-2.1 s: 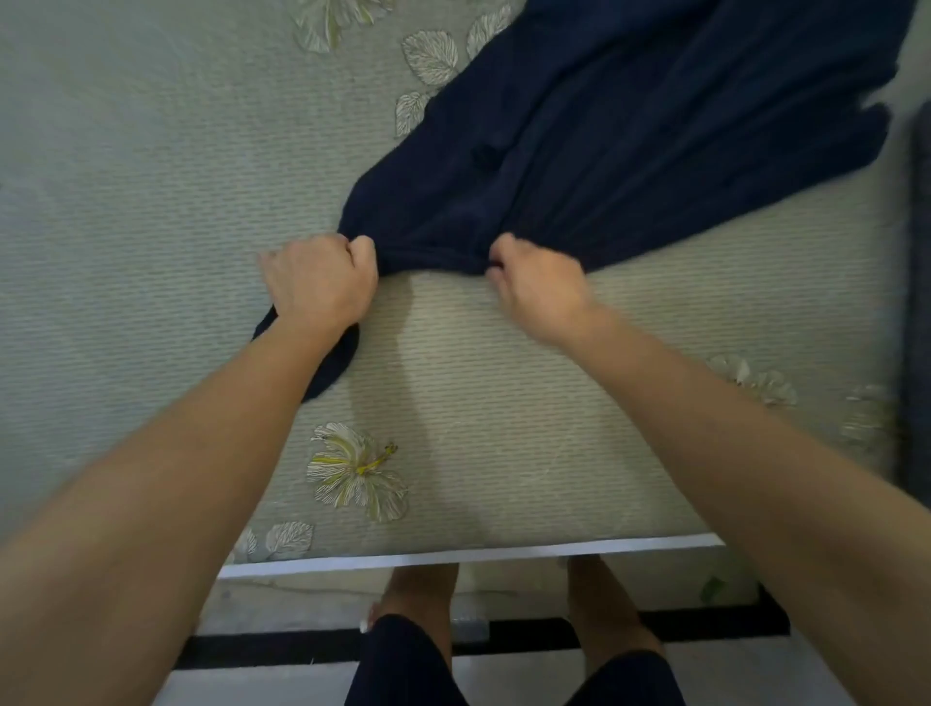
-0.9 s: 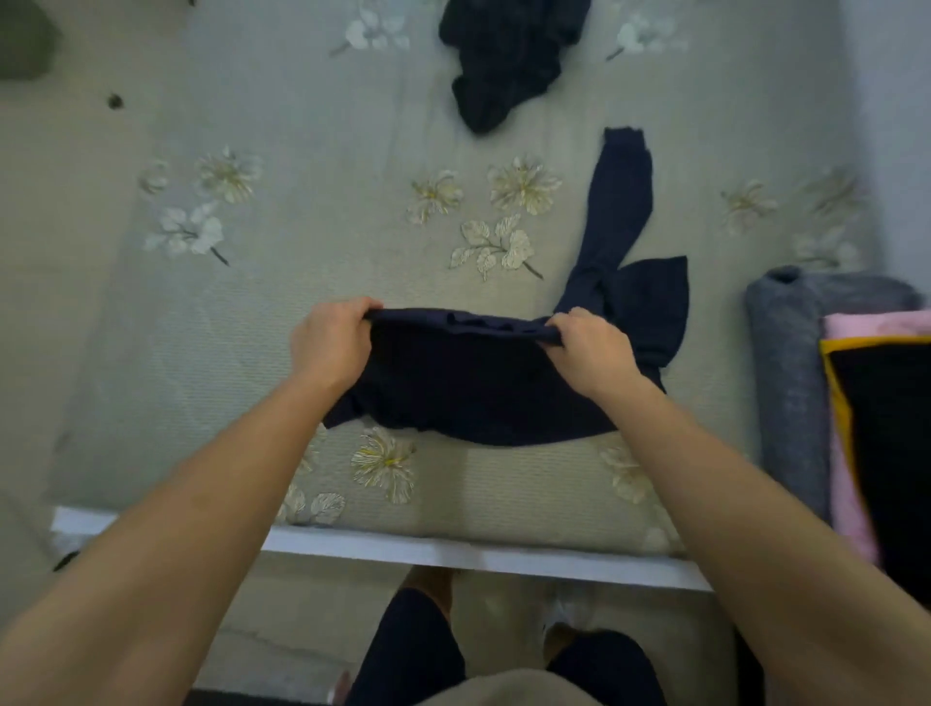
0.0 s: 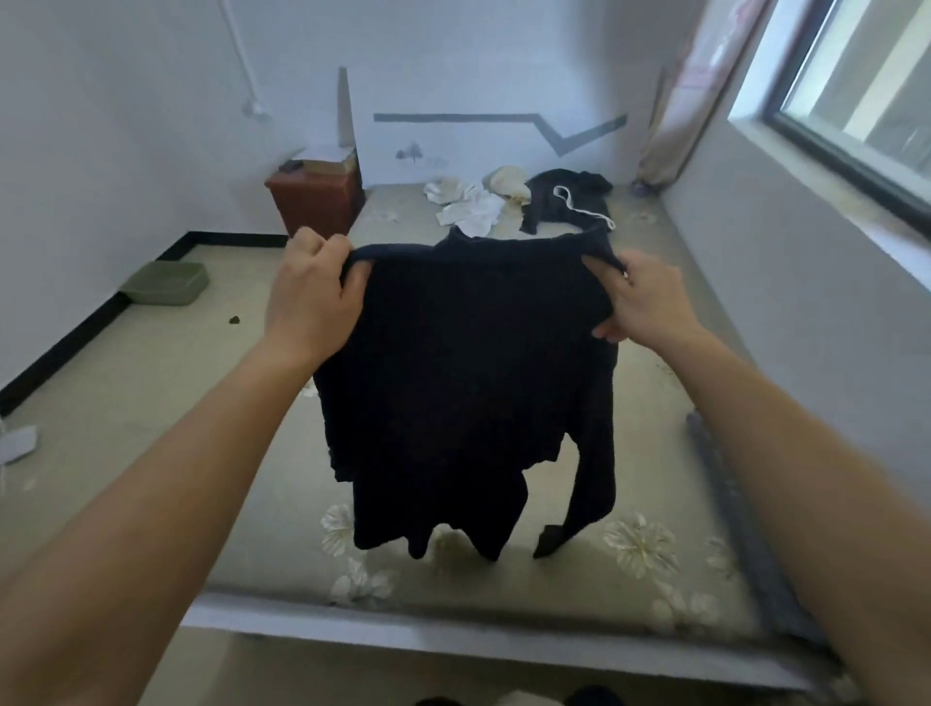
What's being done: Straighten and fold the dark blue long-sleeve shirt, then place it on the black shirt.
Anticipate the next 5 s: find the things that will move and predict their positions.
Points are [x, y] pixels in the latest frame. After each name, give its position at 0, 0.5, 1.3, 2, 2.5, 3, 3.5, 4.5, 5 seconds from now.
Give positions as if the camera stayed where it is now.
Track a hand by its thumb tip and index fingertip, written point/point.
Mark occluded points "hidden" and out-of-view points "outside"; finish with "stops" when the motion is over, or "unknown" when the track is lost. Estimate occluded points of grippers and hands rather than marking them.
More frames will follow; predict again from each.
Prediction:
dark blue long-sleeve shirt: [463, 386] [410, 414] [477, 319] [442, 289] [440, 394] [431, 447] [438, 438] [443, 421] [456, 414]
left hand: [359, 253]/[347, 262] [305, 304]/[309, 309] [399, 218]/[384, 233] [369, 298]/[355, 307] [367, 483]/[354, 490] [368, 511]/[354, 526] [412, 524]/[405, 489] [516, 472]/[506, 437] [515, 477]/[505, 436]
right hand: [584, 256]/[593, 281] [527, 317]/[543, 344] [558, 228]/[567, 248] [513, 306]/[523, 325] [479, 498]/[497, 513] [465, 520]/[480, 554] [453, 507]/[464, 518] [644, 516]/[641, 527] [589, 451]/[602, 461]

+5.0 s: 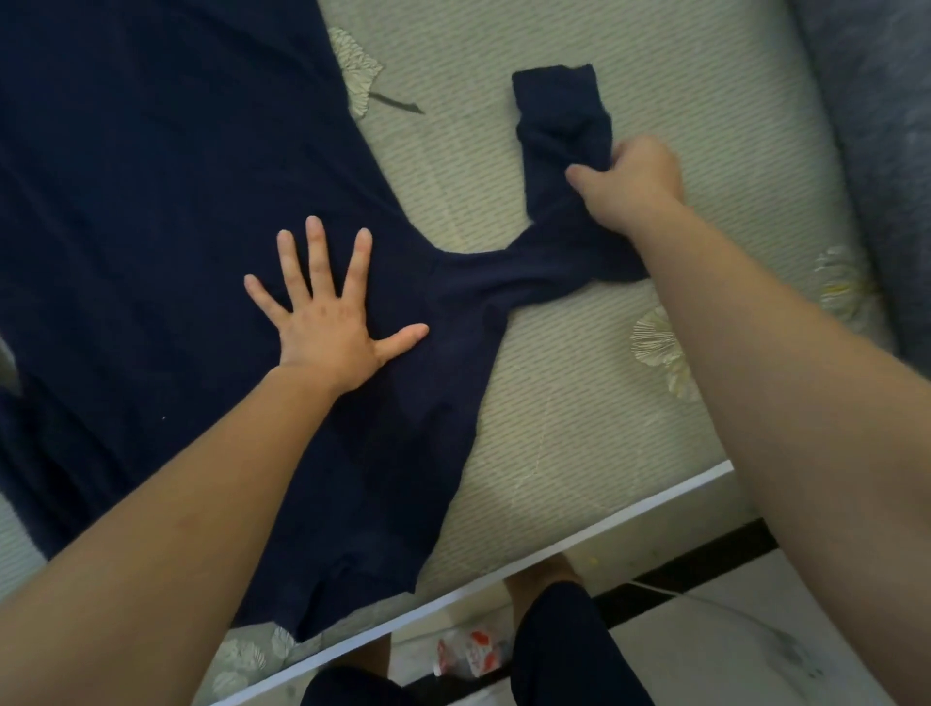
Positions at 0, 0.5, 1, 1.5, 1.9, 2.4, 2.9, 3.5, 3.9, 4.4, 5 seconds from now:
dark blue long-sleeve shirt: [196, 233] [234, 260] [275, 249] [273, 249] [261, 245] [303, 242] [218, 251] [237, 282] [254, 283] [258, 268] [217, 292]
left hand: [428, 325]/[356, 229] [485, 284]/[453, 223] [545, 283]/[523, 216] [551, 283]/[524, 212] [552, 281]/[525, 213] [558, 285]/[525, 215] [404, 270]/[383, 239] outside/[104, 403] [68, 426]/[58, 416] outside outside
right hand: [564, 169]/[592, 175] [770, 136]/[767, 154] [780, 133]/[790, 138] [734, 100]/[748, 105] [695, 106]/[730, 113] [888, 127]/[883, 111] outside [199, 482]/[176, 424] [302, 413]/[333, 331] [226, 440]/[202, 389] [134, 594]/[99, 536]

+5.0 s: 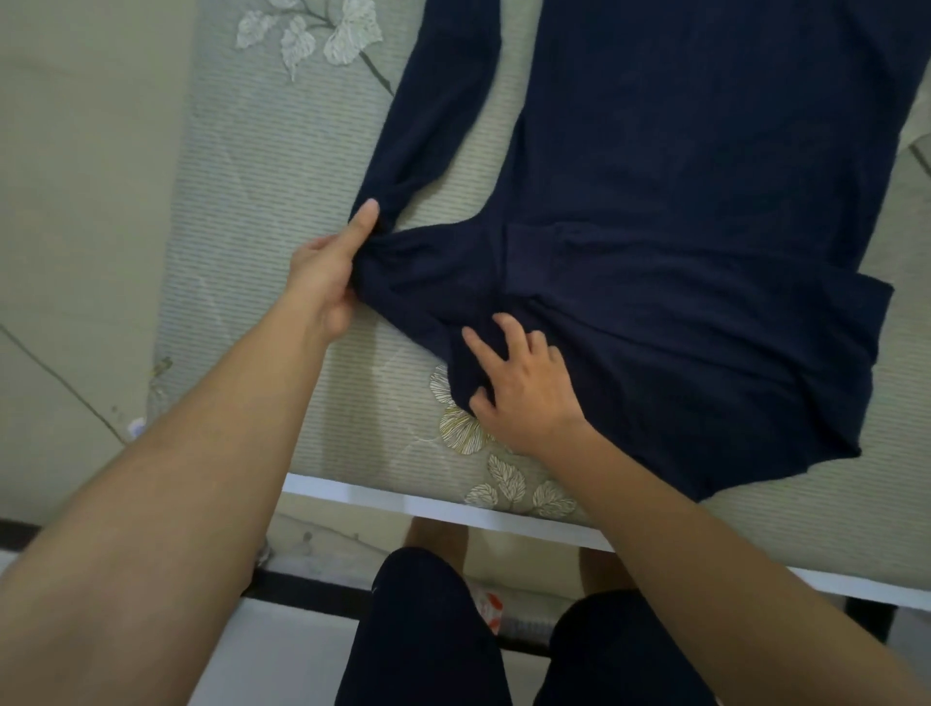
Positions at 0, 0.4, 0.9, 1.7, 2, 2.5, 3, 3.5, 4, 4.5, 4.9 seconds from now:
dark blue long-sleeve shirt: [691, 211] [686, 202] [681, 195] [687, 218] [672, 227] [672, 220] [675, 222] [675, 222] [684, 257] [691, 463] [734, 398]
left hand: [378, 207]/[382, 236] [275, 192]/[293, 188] [243, 214]/[265, 204] [662, 350]/[651, 313] [607, 353]/[603, 303] [633, 370]/[611, 304] [596, 344]/[576, 285] [511, 442]/[587, 384] [535, 451]/[573, 410] [507, 618]/[549, 589] [588, 359]/[618, 340]
right hand: [478, 386]/[474, 327] [459, 356]/[481, 339] [398, 397]/[406, 306] [824, 261]/[735, 280] [776, 272]/[757, 277] [895, 192]/[877, 190] [726, 353]/[764, 307] [738, 454]/[707, 387] [732, 463]/[705, 405] [781, 680]/[722, 596] outside/[905, 446]

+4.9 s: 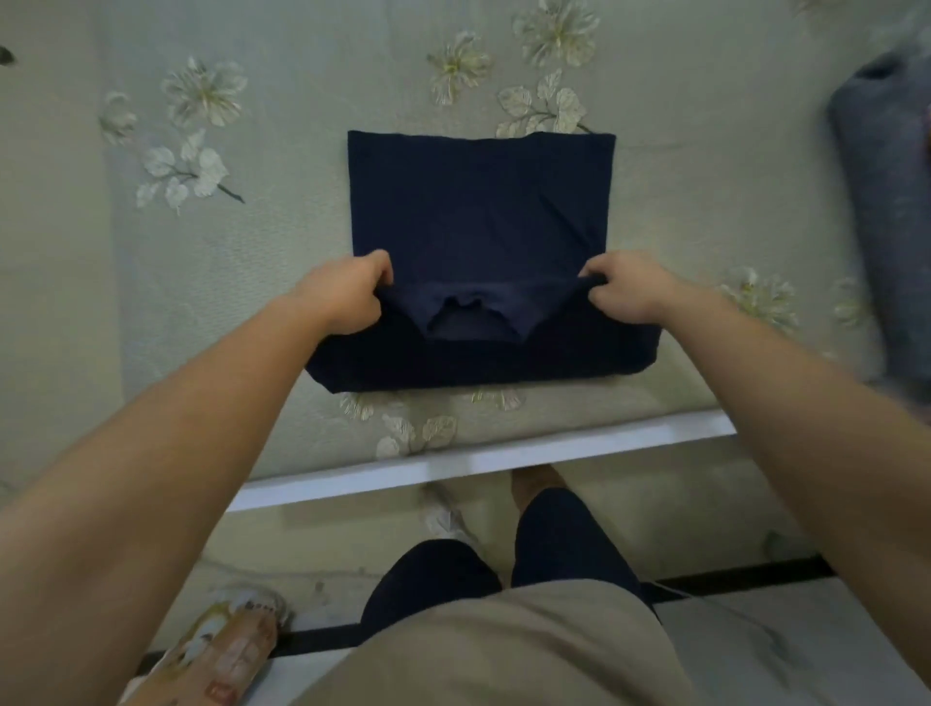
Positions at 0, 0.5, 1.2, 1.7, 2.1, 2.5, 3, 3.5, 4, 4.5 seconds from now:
dark blue long-sleeve shirt: [480, 298] [488, 226] [479, 227] [479, 227] [479, 227] [479, 227] [474, 232] [418, 235] [402, 238] [402, 238]
left hand: [364, 299]/[383, 284] [395, 140]/[368, 106] [435, 209]/[407, 171] [445, 232]/[422, 196] [442, 268]/[422, 235] [582, 312]/[566, 263] [599, 305]/[600, 284] [411, 304]/[403, 292] [320, 262]/[306, 246] [385, 258]/[370, 229]
right hand: [600, 291]/[579, 289] [573, 136]/[577, 108] [517, 210]/[524, 171] [499, 242]/[509, 205] [528, 272]/[542, 239] [589, 202]/[612, 173] [573, 188]/[586, 191] [402, 148]/[422, 137] [443, 201]/[442, 182] [423, 278]/[440, 239]

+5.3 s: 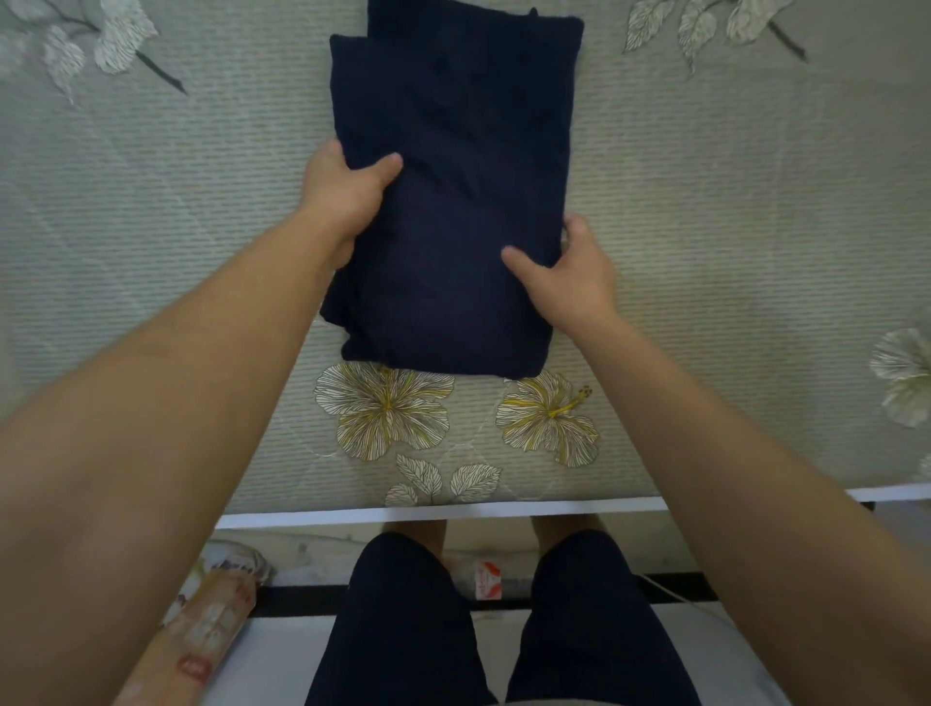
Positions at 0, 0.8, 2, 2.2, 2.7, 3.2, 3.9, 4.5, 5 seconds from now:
dark blue long-sleeve shirt: [451, 197] [453, 227] hidden hidden hidden hidden outside outside outside
left hand: [404, 158]/[385, 145] [350, 270]/[336, 309] unknown
right hand: [504, 248]/[541, 221] [323, 139]/[380, 88] unknown

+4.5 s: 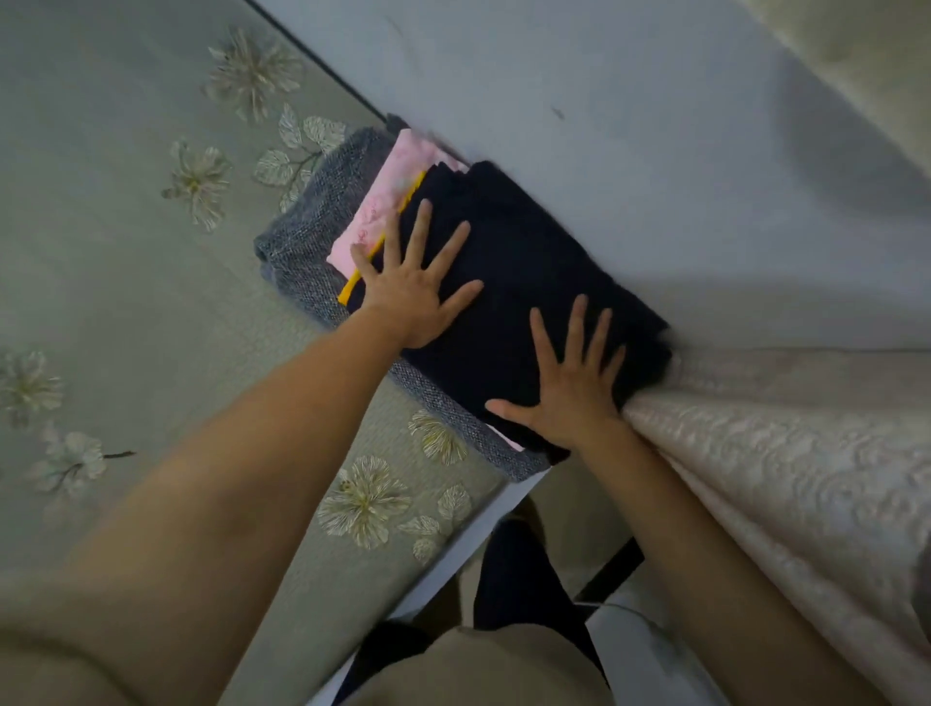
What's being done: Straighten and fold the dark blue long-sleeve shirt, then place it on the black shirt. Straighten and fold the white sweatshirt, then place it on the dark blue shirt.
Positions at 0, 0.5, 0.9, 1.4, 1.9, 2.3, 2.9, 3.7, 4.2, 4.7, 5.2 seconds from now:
left hand: [477, 281]/[461, 223] [440, 266]/[426, 213] unknown
right hand: [488, 402]/[543, 309] [508, 344]/[540, 290] outside unknown

